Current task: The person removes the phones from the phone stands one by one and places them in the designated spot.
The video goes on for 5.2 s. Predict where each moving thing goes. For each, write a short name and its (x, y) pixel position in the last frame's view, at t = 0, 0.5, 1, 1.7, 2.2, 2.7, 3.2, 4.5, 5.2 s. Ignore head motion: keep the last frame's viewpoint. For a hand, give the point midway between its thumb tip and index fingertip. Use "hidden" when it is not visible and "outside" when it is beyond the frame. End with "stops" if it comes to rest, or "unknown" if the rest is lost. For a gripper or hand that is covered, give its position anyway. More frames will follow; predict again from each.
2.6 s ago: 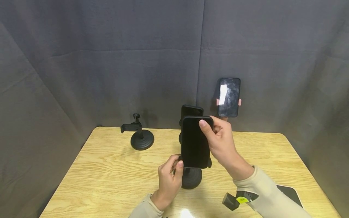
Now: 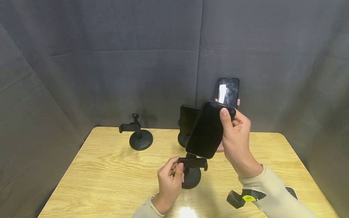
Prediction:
black smartphone: (209, 130) (218, 132) (227, 138) (238, 152) (237, 165) (236, 173) (235, 177) (232, 179) (231, 178)
black phone stand with round base: (191, 170) (191, 170) (191, 170) (191, 170) (191, 170) (191, 170) (190, 170) (180, 166) (171, 155)
left hand: (184, 158) (184, 157) (185, 157) (184, 157) (184, 155) (185, 155) (186, 156) (173, 147) (163, 137)
right hand: (215, 108) (224, 111) (233, 118) (242, 134) (240, 146) (239, 154) (237, 158) (233, 159) (232, 159)

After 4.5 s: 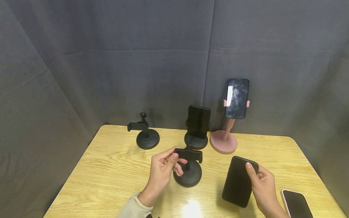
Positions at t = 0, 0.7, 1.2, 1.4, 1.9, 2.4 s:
black smartphone: (239, 182) (239, 181) (245, 182) (245, 182) (246, 184) (249, 185)
black phone stand with round base: (188, 166) (180, 154) (177, 149) (176, 147) (174, 142) (172, 137)
left hand: (180, 147) (170, 136) (165, 130) (163, 127) (162, 121) (161, 117)
right hand: (241, 162) (240, 161) (244, 161) (244, 162) (246, 163) (250, 166)

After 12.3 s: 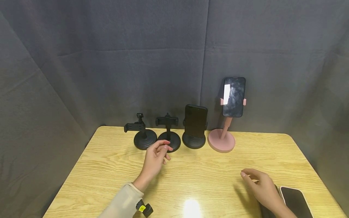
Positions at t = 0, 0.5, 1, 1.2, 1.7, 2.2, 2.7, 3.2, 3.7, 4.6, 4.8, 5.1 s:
left hand: (170, 142) (175, 141) (178, 138) (179, 136) (180, 132) (181, 130) (182, 126) (184, 121) (185, 120) (186, 121) stops
right hand: (238, 169) (227, 164) (219, 159) (216, 156) (212, 149) (209, 140) (206, 131) (204, 126) (201, 124) (202, 124) stops

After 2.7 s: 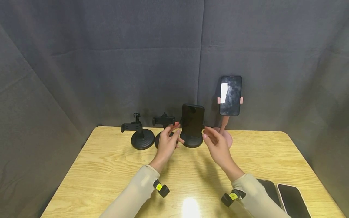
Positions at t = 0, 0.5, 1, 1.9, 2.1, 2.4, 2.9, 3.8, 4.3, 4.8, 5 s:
black smartphone: (193, 120) (193, 120) (192, 119) (194, 121) (194, 122) (194, 122) (196, 123) (199, 129) (200, 135) (200, 142) (199, 145)
black phone stand with round base: (192, 139) (192, 139) (193, 140) (192, 141) (192, 142) (192, 144) (193, 148) (192, 155) (191, 162) (190, 169) (190, 172)
left hand: (180, 125) (182, 121) (183, 119) (183, 120) (184, 122) (184, 122) (185, 124) (187, 129) (189, 135) (189, 142) (189, 145)
right hand: (204, 130) (201, 125) (198, 123) (200, 123) (199, 124) (200, 125) (202, 126) (206, 132) (208, 137) (206, 144) (206, 147)

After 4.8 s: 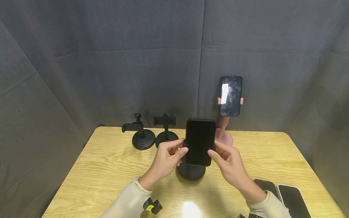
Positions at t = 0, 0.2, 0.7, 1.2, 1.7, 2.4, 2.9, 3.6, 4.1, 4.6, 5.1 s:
black smartphone: (200, 142) (200, 145) (199, 153) (198, 160) (199, 165) (199, 169) (199, 171) (198, 172) (198, 170) (198, 165) (200, 161)
black phone stand with round base: (191, 169) (191, 172) (192, 179) (191, 183) (191, 185) (189, 186) (189, 187) (189, 187) (189, 186) stops
left hand: (190, 142) (189, 145) (188, 153) (189, 159) (189, 163) (188, 167) (188, 168) (187, 169) (188, 167) (189, 164) (191, 162)
right hand: (206, 144) (206, 147) (206, 152) (205, 158) (205, 164) (205, 168) (204, 170) (206, 162) (199, 159) (200, 152) (200, 147)

